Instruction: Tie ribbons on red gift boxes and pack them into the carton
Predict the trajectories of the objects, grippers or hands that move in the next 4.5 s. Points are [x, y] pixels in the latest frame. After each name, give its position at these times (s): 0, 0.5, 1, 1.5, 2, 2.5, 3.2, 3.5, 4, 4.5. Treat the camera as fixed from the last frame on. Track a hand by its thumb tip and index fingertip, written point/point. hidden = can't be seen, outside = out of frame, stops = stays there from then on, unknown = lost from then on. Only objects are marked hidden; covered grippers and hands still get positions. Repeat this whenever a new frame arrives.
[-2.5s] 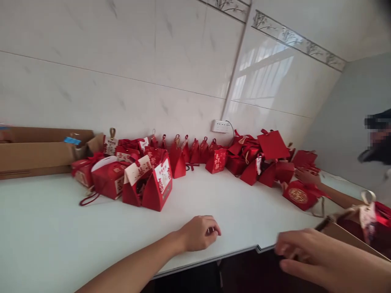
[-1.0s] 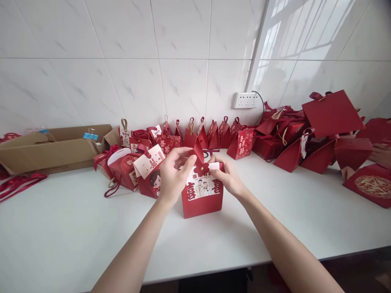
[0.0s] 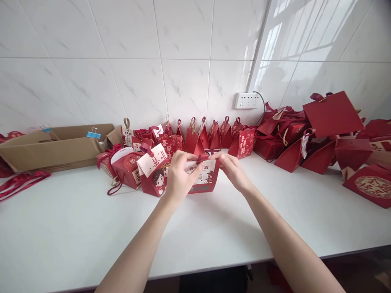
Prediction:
red gift box with white flap and clear window: [203, 175] [202, 185] [202, 187] stops
right hand: [217, 153]/[210, 163] [208, 160]/[209, 160] [208, 165]/[200, 162] [208, 167]/[201, 164] [208, 168]/[202, 165] [208, 167]/[202, 165] [208, 169]/[202, 167] [209, 167]/[205, 170] [208, 162]/[208, 163] [206, 164]/[206, 161]

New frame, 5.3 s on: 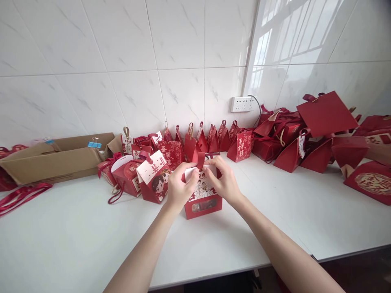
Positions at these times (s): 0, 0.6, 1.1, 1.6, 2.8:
red gift box with white flap and clear window: [203, 193] [203, 192] [204, 192] [202, 190] [225, 184]
left hand: [196, 170]/[197, 167] [197, 170]/[197, 167] [198, 169]/[197, 169] [190, 168]/[188, 155] [219, 216]/[213, 185]
right hand: [205, 167]/[204, 169] [205, 167]/[203, 168] [205, 167]/[202, 170] [210, 175]/[208, 152] [220, 157]/[210, 163]

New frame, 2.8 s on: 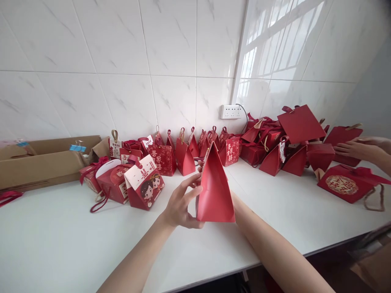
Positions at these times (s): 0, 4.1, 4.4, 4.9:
left hand: [208, 220]/[202, 189] [201, 198]/[200, 208] [194, 190]/[199, 185] [139, 164]/[119, 157]
right hand: [210, 162]/[200, 168] [390, 291]/outside [226, 218]/[231, 214] [188, 184]/[186, 187]

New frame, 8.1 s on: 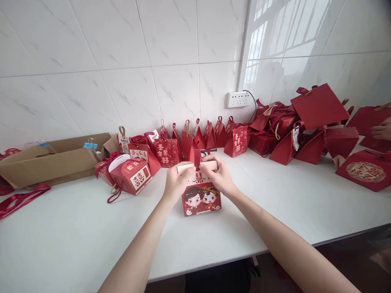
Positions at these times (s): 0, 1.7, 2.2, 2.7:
red gift box with cartoon couple, cream flap and red ribbon: [201, 191] hidden [241, 182] [198, 161]
left hand: [195, 167]/[194, 166] [216, 191]/[217, 170] [223, 204]/[228, 184] [188, 165]/[179, 155]

